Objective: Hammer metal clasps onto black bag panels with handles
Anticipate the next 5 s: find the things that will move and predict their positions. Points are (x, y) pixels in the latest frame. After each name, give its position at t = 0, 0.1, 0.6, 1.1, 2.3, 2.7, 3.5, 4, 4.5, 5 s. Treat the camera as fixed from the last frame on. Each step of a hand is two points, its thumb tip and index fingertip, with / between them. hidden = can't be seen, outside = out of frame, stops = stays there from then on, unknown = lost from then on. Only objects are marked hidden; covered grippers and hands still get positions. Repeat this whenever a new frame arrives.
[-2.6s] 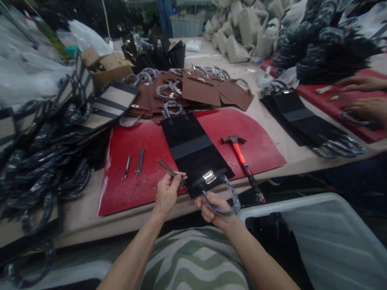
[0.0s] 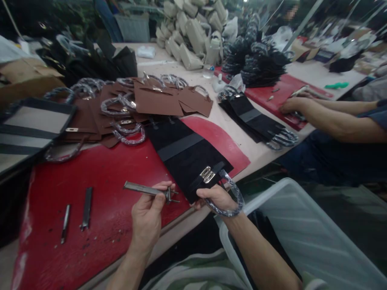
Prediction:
black bag panel with handles and clasp: (184, 155) (187, 155) (188, 157) (188, 157) (191, 159) (191, 159) (183, 157) stops
metal punch with two guide prongs: (148, 190) (152, 189) (163, 182) (164, 186) (163, 192) (161, 193) (155, 184) (159, 187) (161, 181) (159, 184)
left hand: (163, 192)/(165, 187) (167, 192)/(168, 187) (176, 183)/(178, 179) (177, 189)/(180, 185) (176, 195)/(179, 190) (173, 196)/(176, 191) (164, 190)/(168, 186) (167, 192)/(171, 188) stops
right hand: (197, 192)/(193, 195) (198, 195)/(195, 198) (198, 194)/(193, 195) (195, 195)/(194, 203) (190, 204)/(189, 213) (188, 206)/(186, 211) (174, 205)/(170, 205) (183, 211)/(178, 214) (181, 233)/(177, 238) (187, 208)/(177, 205)

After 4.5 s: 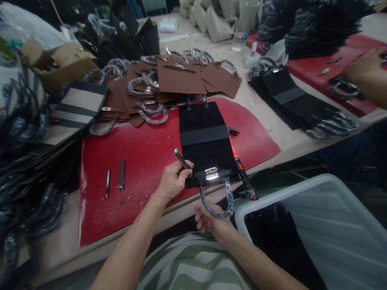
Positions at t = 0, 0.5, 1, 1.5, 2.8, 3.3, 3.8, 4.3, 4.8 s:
claw hammer with orange handle: (237, 157) (237, 157) (237, 157) (237, 157) (266, 163) (291, 165) (335, 168) (245, 154) (247, 153)
metal punch with two guide prongs: (182, 160) (180, 162) (180, 162) (185, 168) (195, 167) (196, 164) (197, 167) (194, 168) (188, 169)
left hand: (189, 170)/(193, 167) (188, 171)/(192, 168) (188, 171)/(192, 168) (191, 173)/(194, 171) (194, 175)/(199, 175) (194, 175)/(199, 174) (195, 177)/(200, 176) (197, 176)/(201, 174) (195, 176)/(199, 172)
right hand: (198, 209)/(194, 213) (205, 188)/(195, 184) (205, 190)/(193, 183) (205, 192)/(194, 183) (266, 162)/(262, 174) unknown

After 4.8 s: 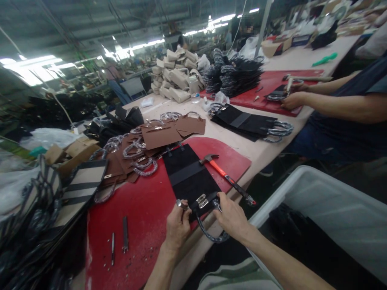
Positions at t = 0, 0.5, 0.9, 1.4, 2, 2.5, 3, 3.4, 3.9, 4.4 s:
black bag panel with handles and clasp: (189, 177) (183, 186) (171, 188) stops
metal punch with two guide prongs: (181, 205) (173, 217) (146, 218) (133, 219) (133, 226) stops
flat dark metal punch: (126, 233) (126, 233) (126, 233) (126, 233) (126, 233) (126, 233) (126, 233) (126, 233) (121, 227) (139, 216)
left hand: (187, 210)/(189, 205) (175, 217)/(177, 212) (155, 219)/(158, 215) (142, 224)/(138, 226) (164, 232)/(172, 230) (162, 234)/(171, 232) (150, 237)/(157, 228) (114, 235)/(114, 241) (126, 233)/(121, 242) (148, 216)/(145, 216)
right hand: (218, 210)/(216, 199) (213, 227)/(208, 211) (198, 227)/(196, 217) (190, 211)/(189, 210) (195, 213)/(194, 216) (196, 212)/(191, 217) (194, 214)/(187, 209) (193, 214)/(187, 209) (196, 217)/(188, 210) (196, 216)/(188, 210)

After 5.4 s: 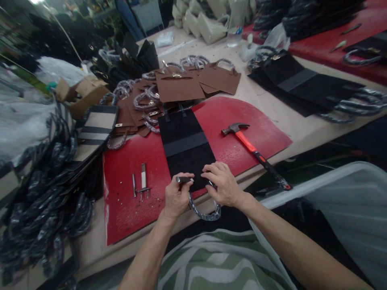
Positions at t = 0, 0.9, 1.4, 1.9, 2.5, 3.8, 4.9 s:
claw hammer with orange handle: (253, 150) (250, 156) (241, 171) (227, 191) (214, 159) stops
right hand: (208, 186)/(201, 178) (249, 158)/(253, 158) (231, 181)/(241, 188) (234, 194)/(242, 200) (211, 170)/(216, 169) stops

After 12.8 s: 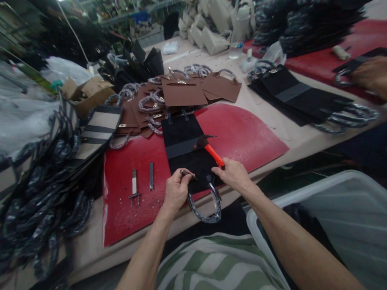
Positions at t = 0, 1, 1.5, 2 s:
claw hammer with orange handle: (219, 160) (231, 152) (245, 164) (269, 184)
thin round metal punch: (187, 174) (196, 179) stops
left hand: (189, 174)/(192, 175) (195, 180)/(200, 180) stops
right hand: (214, 167)/(221, 167) (229, 156)/(235, 169) unknown

